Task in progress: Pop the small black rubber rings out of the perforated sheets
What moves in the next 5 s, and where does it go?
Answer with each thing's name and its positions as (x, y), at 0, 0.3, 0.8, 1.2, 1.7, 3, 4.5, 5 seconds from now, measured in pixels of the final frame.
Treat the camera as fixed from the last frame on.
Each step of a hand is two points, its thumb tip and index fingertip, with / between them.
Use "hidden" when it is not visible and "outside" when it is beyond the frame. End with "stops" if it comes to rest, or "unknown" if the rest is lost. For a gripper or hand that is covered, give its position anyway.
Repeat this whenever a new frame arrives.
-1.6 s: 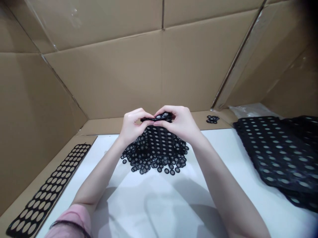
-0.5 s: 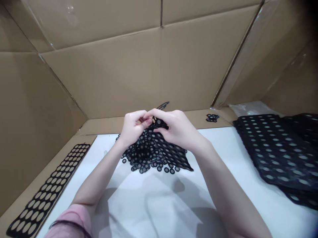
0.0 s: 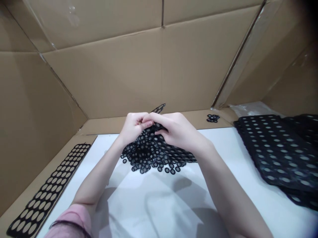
black perforated rubber sheet: (166, 145) (167, 147) (166, 135) (165, 138) (165, 138) (157, 130) (157, 137) (156, 140)
left hand: (153, 123)/(147, 128) (150, 121)/(146, 125) (151, 117)/(151, 119) (150, 117)/(149, 119) (132, 102)/(133, 107) (152, 118)/(151, 113) (152, 116)/(153, 116) (145, 117)/(153, 114)
right hand: (162, 129)/(145, 123) (160, 131)/(145, 128) (160, 125)/(154, 112) (161, 129)/(149, 117) (162, 131)/(150, 120) (155, 121)/(158, 109) (147, 128)/(150, 125) (147, 124)/(146, 126)

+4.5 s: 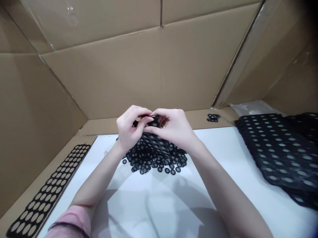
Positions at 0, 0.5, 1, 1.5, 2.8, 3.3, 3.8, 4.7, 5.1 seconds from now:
black perforated rubber sheet: (156, 138) (155, 141) (153, 139) (163, 140) (166, 130) (185, 123) (186, 121) (167, 131) (156, 128)
left hand: (151, 116)/(152, 116) (144, 117)/(152, 114) (146, 115)/(149, 118) (127, 100)/(128, 106) (160, 122)/(160, 111) outside unknown
right hand: (146, 128)/(149, 125) (146, 124)/(145, 126) (145, 128)/(145, 116) (156, 125)/(152, 105) (159, 113)/(160, 113) (179, 101)/(180, 104) (185, 97)/(187, 99) (159, 119)/(158, 106) (159, 119)/(154, 118)

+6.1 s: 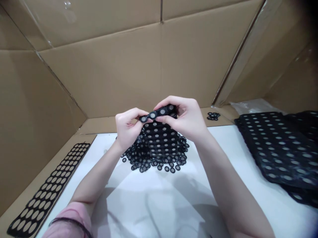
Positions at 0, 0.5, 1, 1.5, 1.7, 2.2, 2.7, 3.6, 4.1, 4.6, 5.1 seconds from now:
black perforated rubber sheet: (160, 134) (164, 131) (158, 135) (163, 128) (163, 129) (162, 130) (162, 130) (157, 133) (158, 135) (155, 138) (155, 138)
left hand: (147, 116)/(151, 118) (150, 115)/(152, 114) (131, 103)/(128, 107) (139, 109)/(141, 109) (152, 120)/(152, 112) (140, 112)/(140, 111) (153, 119)/(156, 112) (159, 123)/(156, 113) (151, 118)/(154, 118) (144, 114)/(148, 120) (134, 101)/(133, 107)
right hand: (157, 117)/(156, 113) (157, 118)/(155, 110) (154, 128)/(144, 117) (158, 118)/(157, 109) (157, 119)/(156, 110) (157, 119)/(156, 108) (155, 119)/(154, 111) (155, 122)/(156, 123) (152, 122)/(156, 126) (147, 126)/(152, 130) (147, 129)/(139, 111)

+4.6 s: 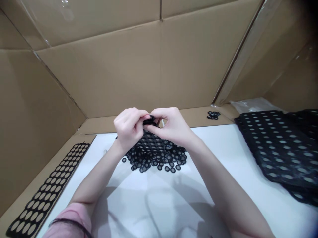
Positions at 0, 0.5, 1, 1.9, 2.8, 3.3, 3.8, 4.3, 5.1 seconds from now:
black perforated rubber sheet: (155, 138) (155, 138) (158, 124) (155, 122) (157, 129) (160, 130) (159, 131) (160, 131) (164, 127)
left hand: (143, 114)/(147, 120) (133, 100)/(133, 107) (139, 120)/(138, 123) (154, 118)/(150, 109) (151, 115)/(150, 115) (156, 122)/(150, 116) (156, 118)/(151, 115) (149, 114)/(151, 116) (141, 114)/(140, 113)
right hand: (147, 126)/(152, 130) (147, 129)/(139, 110) (159, 115)/(152, 104) (159, 106)/(156, 105) (153, 119)/(152, 110) (156, 121)/(154, 115) (156, 120)/(154, 115) (154, 123)/(151, 111) (158, 119)/(158, 106)

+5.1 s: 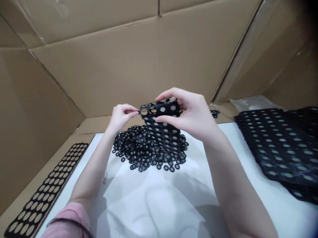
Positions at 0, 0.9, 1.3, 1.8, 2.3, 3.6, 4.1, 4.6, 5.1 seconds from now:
black perforated rubber sheet: (163, 126) (163, 129) (158, 125) (157, 135) (156, 132) (154, 138) (154, 137) stops
left hand: (140, 113)/(139, 112) (151, 118)/(152, 111) (144, 109)/(146, 108) (154, 120)/(157, 113) (154, 120)/(157, 114) (142, 108)/(144, 115) (145, 106)/(144, 115) (148, 107)/(145, 115) (138, 104)/(138, 109)
right hand: (158, 117)/(157, 105) (154, 119)/(154, 109) (153, 119)/(154, 111) (151, 125)/(154, 119) (154, 123)/(157, 123) (151, 130)/(164, 128) (154, 131)/(167, 127) (154, 131)/(163, 131) (153, 129)/(151, 125)

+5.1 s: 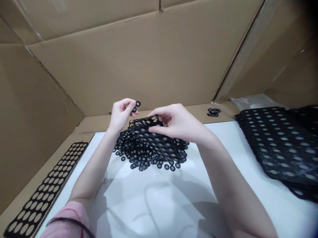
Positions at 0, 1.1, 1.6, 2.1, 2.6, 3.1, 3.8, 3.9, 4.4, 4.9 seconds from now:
black perforated rubber sheet: (155, 136) (160, 121) (163, 122) (160, 124) (160, 120) (159, 128) (162, 122) (163, 117) (158, 121) (153, 128)
left hand: (137, 102)/(137, 108) (157, 120)/(154, 101) (155, 119)/(155, 107) (150, 116)/(148, 112) (154, 116)/(153, 109) (142, 107)/(143, 112) (141, 110)/(140, 112) (144, 117)/(143, 118) (139, 105)/(143, 99) (149, 114)/(149, 109)
right hand: (152, 128)/(150, 124) (159, 101)/(161, 98) (159, 103)/(158, 104) (154, 108)/(152, 107) (155, 114)/(153, 107) (152, 122)/(151, 117) (156, 114)/(155, 103) (159, 111)/(159, 101) (153, 113)/(157, 111) (150, 124)/(150, 117)

